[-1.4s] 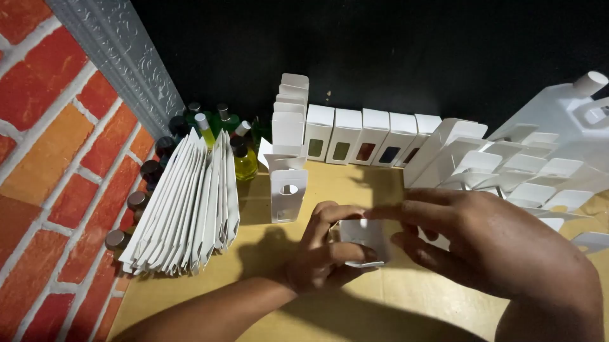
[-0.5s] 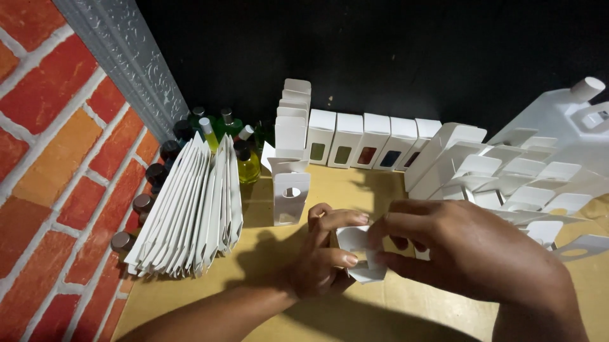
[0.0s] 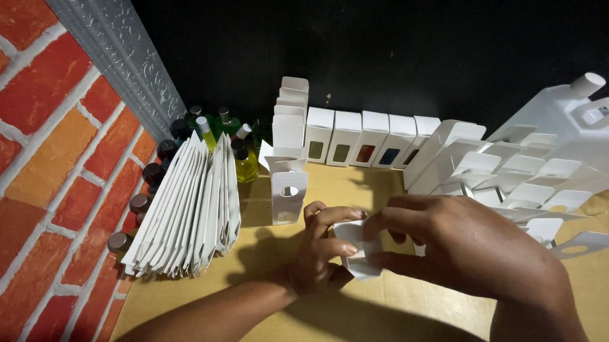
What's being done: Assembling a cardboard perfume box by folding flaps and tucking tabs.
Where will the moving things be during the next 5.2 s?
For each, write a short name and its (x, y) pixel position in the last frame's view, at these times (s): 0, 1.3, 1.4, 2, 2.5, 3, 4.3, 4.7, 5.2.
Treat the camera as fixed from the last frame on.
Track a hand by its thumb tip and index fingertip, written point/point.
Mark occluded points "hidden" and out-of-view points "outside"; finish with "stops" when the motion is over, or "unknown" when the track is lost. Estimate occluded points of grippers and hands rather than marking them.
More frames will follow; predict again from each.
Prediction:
left hand: (359, 257)/(353, 253) (367, 257)/(354, 245) (367, 257)/(352, 243) (369, 259)/(356, 247) (369, 261)/(354, 252) (369, 258)/(356, 244) (362, 254)/(358, 246) (362, 252)/(359, 242) (353, 250)/(358, 241)
right hand: (374, 266)/(369, 237) (373, 251)/(374, 244) (376, 248)/(373, 242) (373, 251)/(368, 246) (376, 251)/(386, 238) (404, 261)/(374, 233) (378, 255)/(384, 238) (375, 243)/(380, 232) (382, 255)/(380, 232)

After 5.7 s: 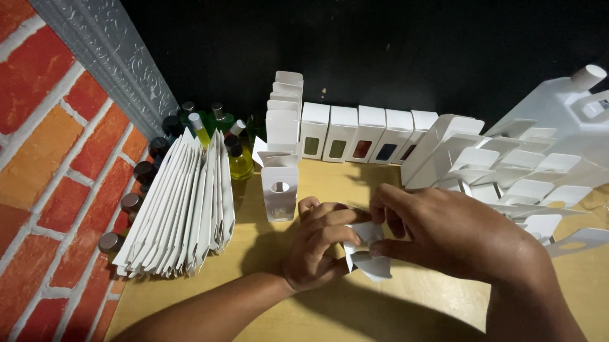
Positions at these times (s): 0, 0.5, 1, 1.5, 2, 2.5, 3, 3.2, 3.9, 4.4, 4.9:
left hand: (359, 249)/(354, 240) (364, 260)/(366, 230) (366, 250)/(353, 232) (364, 257)/(347, 231) (364, 257)/(352, 234) (376, 257)/(349, 233) (366, 251)/(351, 242) (368, 253)/(350, 244) (366, 255)/(346, 235) (372, 250)/(347, 230) (369, 250)/(343, 231)
right hand: (377, 253)/(383, 225) (376, 237)/(381, 230) (360, 245)/(372, 233) (362, 244)/(377, 226) (363, 242)/(373, 228) (371, 251)/(371, 236) (372, 241)/(364, 233) (382, 235)/(367, 223) (374, 240)/(371, 230) (372, 240)/(364, 236) (380, 261)/(370, 232)

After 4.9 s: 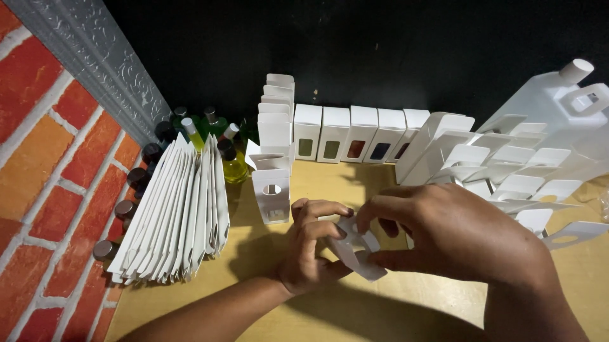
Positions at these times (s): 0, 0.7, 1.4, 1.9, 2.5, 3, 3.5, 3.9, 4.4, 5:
left hand: (364, 251)/(338, 232) (365, 247)/(338, 229) (360, 247)/(340, 232) (362, 251)/(346, 225) (366, 248)/(340, 225) (366, 249)/(338, 221) (366, 251)/(339, 227) (365, 248)/(346, 218) (363, 248)/(339, 232) (366, 256)/(356, 250)
right hand: (376, 262)/(364, 233) (376, 253)/(370, 244) (370, 250)/(384, 228) (360, 251)/(343, 235) (357, 254)/(345, 237) (349, 251)/(365, 235) (349, 254)/(357, 246) (380, 238)/(365, 226) (368, 240)/(364, 228) (364, 239)/(351, 207)

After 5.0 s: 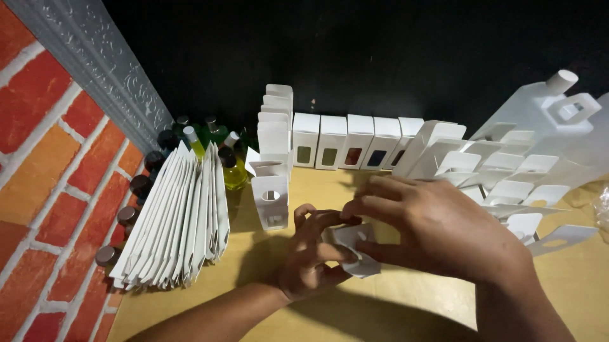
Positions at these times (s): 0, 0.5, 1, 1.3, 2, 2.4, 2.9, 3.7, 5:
small white cardboard perfume box: (351, 249) (348, 245) (352, 248) (350, 247) (349, 250) (348, 251) (346, 251) (337, 260) (332, 258)
left hand: (363, 262)/(353, 256) (361, 255)/(352, 253) (361, 262)/(336, 242) (352, 257)/(331, 241) (351, 260)/(331, 239) (355, 264)/(334, 239) (354, 274)/(342, 258) (323, 278)/(334, 236) (316, 257)/(332, 215)
right hand: (361, 245)/(347, 213) (350, 248)/(353, 223) (358, 235)/(352, 220) (364, 238)/(352, 216) (365, 248)/(352, 221) (381, 254)/(354, 222) (368, 253)/(359, 237) (355, 261)/(348, 235) (356, 272)/(336, 237)

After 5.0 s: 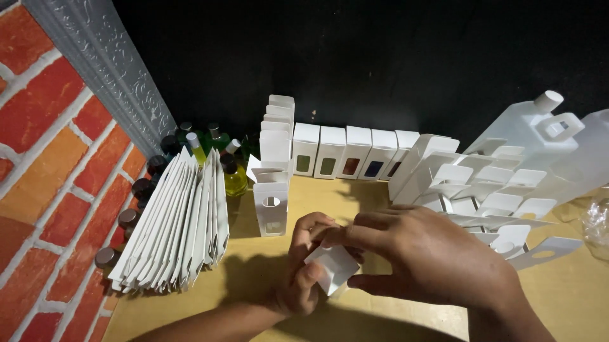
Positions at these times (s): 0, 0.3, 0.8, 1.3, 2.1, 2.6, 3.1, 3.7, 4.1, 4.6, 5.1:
small white cardboard perfume box: (332, 267) (332, 272) (334, 278) (343, 267) (345, 282) (345, 288) (344, 279) (344, 277) (345, 287) (346, 280) (347, 271)
left hand: (317, 265)/(332, 225) (316, 265)/(338, 227) (307, 278)/(346, 226) (316, 275)/(345, 233) (315, 279)/(338, 265) (317, 281)/(336, 257) (324, 269)/(346, 250) (315, 273)/(350, 252) (318, 283)/(352, 261) (314, 273)/(345, 246) (323, 314)/(360, 245)
right hand: (355, 280)/(336, 246) (353, 286)/(337, 253) (348, 305)/(325, 246) (355, 313)/(349, 235) (347, 279)/(327, 254) (351, 282)/(324, 263) (358, 257)/(330, 241) (351, 251)/(343, 231) (357, 266)/(321, 252) (366, 268)/(330, 250) (355, 250)/(349, 236)

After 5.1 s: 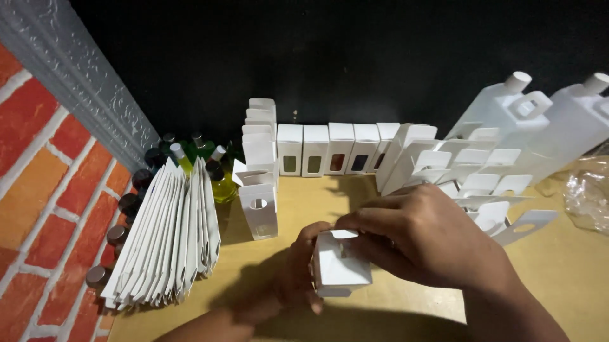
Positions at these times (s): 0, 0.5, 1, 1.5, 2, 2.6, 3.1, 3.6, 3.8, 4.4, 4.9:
small white cardboard perfume box: (340, 262) (349, 255) (349, 249) (347, 251) (372, 268) (382, 254) (382, 245) (374, 232) (379, 233) (405, 285) (399, 284)
left hand: (319, 306)/(353, 237) (350, 283)/(346, 234) (345, 277)/(335, 221) (349, 279)/(338, 219) (386, 305)/(370, 252) (389, 300)/(390, 236) (391, 278)/(387, 231) (388, 278)/(380, 218) (385, 262)/(374, 223) (400, 335)/(396, 272) (400, 331)/(393, 269)
right hand: (345, 241)/(339, 228) (352, 240)/(350, 230) (362, 233)/(354, 219) (357, 239)/(341, 219) (398, 222)/(405, 254) (411, 218)/(384, 210) (405, 216)/(382, 182) (401, 212)/(391, 171) (405, 217)/(416, 171) (428, 296)/(420, 270) (410, 294)/(407, 262)

